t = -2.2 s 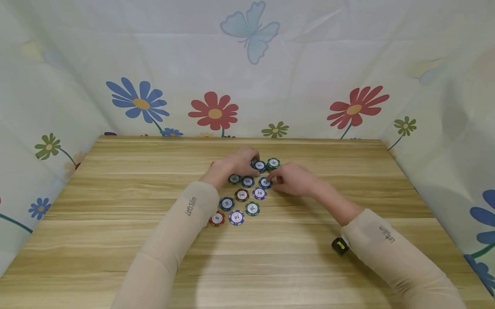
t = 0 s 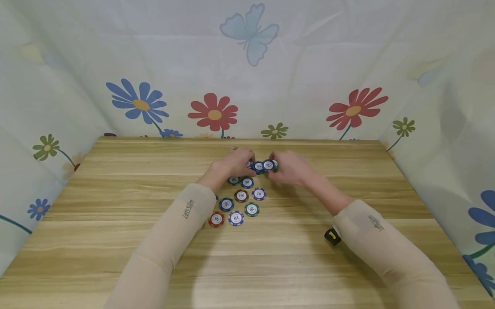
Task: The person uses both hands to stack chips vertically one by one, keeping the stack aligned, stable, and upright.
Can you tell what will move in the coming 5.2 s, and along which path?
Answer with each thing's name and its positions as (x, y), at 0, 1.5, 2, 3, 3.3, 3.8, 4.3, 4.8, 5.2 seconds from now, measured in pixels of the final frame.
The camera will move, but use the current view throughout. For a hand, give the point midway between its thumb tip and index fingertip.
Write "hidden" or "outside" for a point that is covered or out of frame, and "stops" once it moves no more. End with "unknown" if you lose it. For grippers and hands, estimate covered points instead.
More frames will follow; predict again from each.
blue poker chip: (268, 165) (260, 166) stops
left hand: (259, 168) (259, 167) (259, 167) (260, 167) (255, 166) (249, 167) stops
right hand: (273, 167) (267, 168) (266, 168) (265, 166) (265, 172) (263, 185) (263, 194) (265, 195) (265, 185)

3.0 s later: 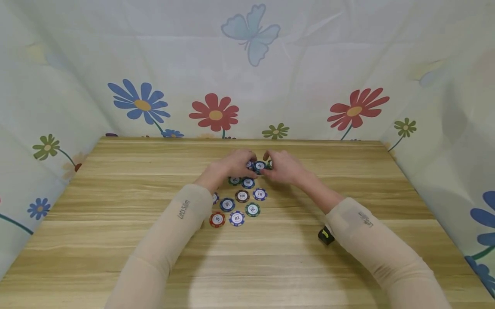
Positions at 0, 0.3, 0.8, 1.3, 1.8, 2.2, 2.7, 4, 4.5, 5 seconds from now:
purple poker chip: (260, 195) (260, 195) (260, 195) (260, 195) (260, 195) (261, 186) (255, 170) (248, 163) stops
left hand: (261, 167) (256, 166) (250, 168) stops
right hand: (266, 166) (266, 172) (264, 185) (264, 194) (266, 195) (266, 186) (260, 172) (255, 166) stops

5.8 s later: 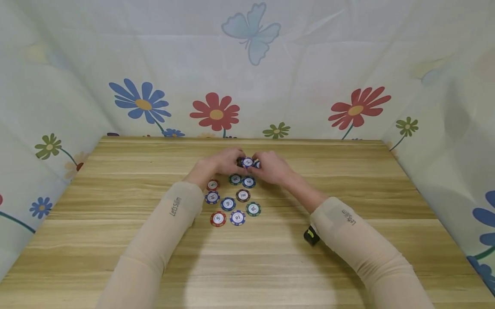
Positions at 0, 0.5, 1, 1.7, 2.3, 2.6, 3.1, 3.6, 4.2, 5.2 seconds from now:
green poker chip: (253, 209) (253, 209) (253, 209) (261, 205) (271, 194) (275, 191) (279, 188) (280, 187) (280, 187) (277, 164)
left hand: (252, 168) (252, 168) (253, 166) (255, 166) (260, 166) (262, 167) (269, 166) (275, 166) stops
right hand: (254, 165) (258, 167) (265, 193) (272, 199) (279, 192) (280, 187) (283, 187) (285, 188) (286, 188) (282, 166)

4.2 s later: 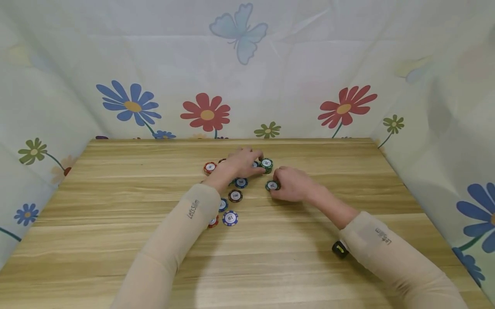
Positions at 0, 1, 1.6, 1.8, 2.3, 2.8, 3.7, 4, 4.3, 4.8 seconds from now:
green poker chip: (271, 185) (268, 163) (267, 162) stops
left hand: (267, 164) (267, 164) (267, 164) (267, 164) (265, 163) (261, 162) (245, 185) (246, 188) (249, 189) (251, 187)
right hand: (278, 187) (273, 165) (272, 165) (272, 164) (270, 163) (266, 163) (260, 165) stops

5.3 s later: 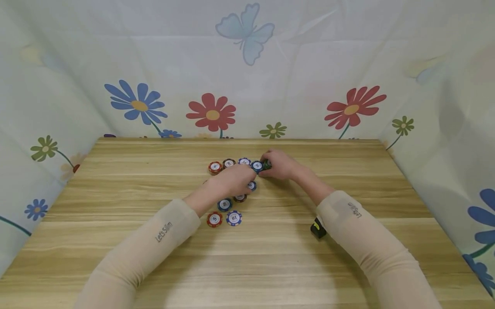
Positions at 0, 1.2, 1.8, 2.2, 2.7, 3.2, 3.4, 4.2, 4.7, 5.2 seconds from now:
blue poker chip: (251, 185) (253, 172) (255, 164) (255, 164) (256, 164) (257, 164) (257, 164) (257, 164) (257, 164) hidden
left hand: (255, 187) (254, 174) (258, 165) (260, 163) (259, 165) (259, 166) (260, 165) (247, 182) (244, 194) (243, 196)
right hand: (264, 168) (264, 169) (265, 168) (265, 168) (264, 168) (264, 168) (264, 168) (264, 169) (255, 163) (244, 163)

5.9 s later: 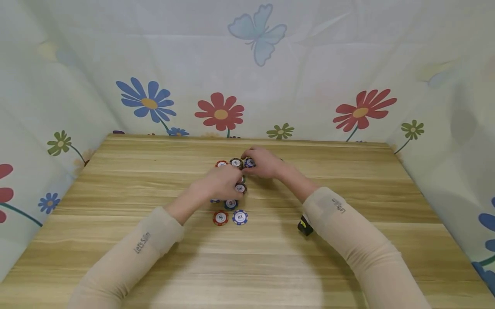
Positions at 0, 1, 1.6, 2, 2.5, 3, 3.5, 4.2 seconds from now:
black poker chip: (241, 188) (227, 165) (233, 162) stops
left hand: (242, 191) (232, 167) (238, 163) (236, 163) (239, 164) (240, 164) (238, 166) (245, 210)

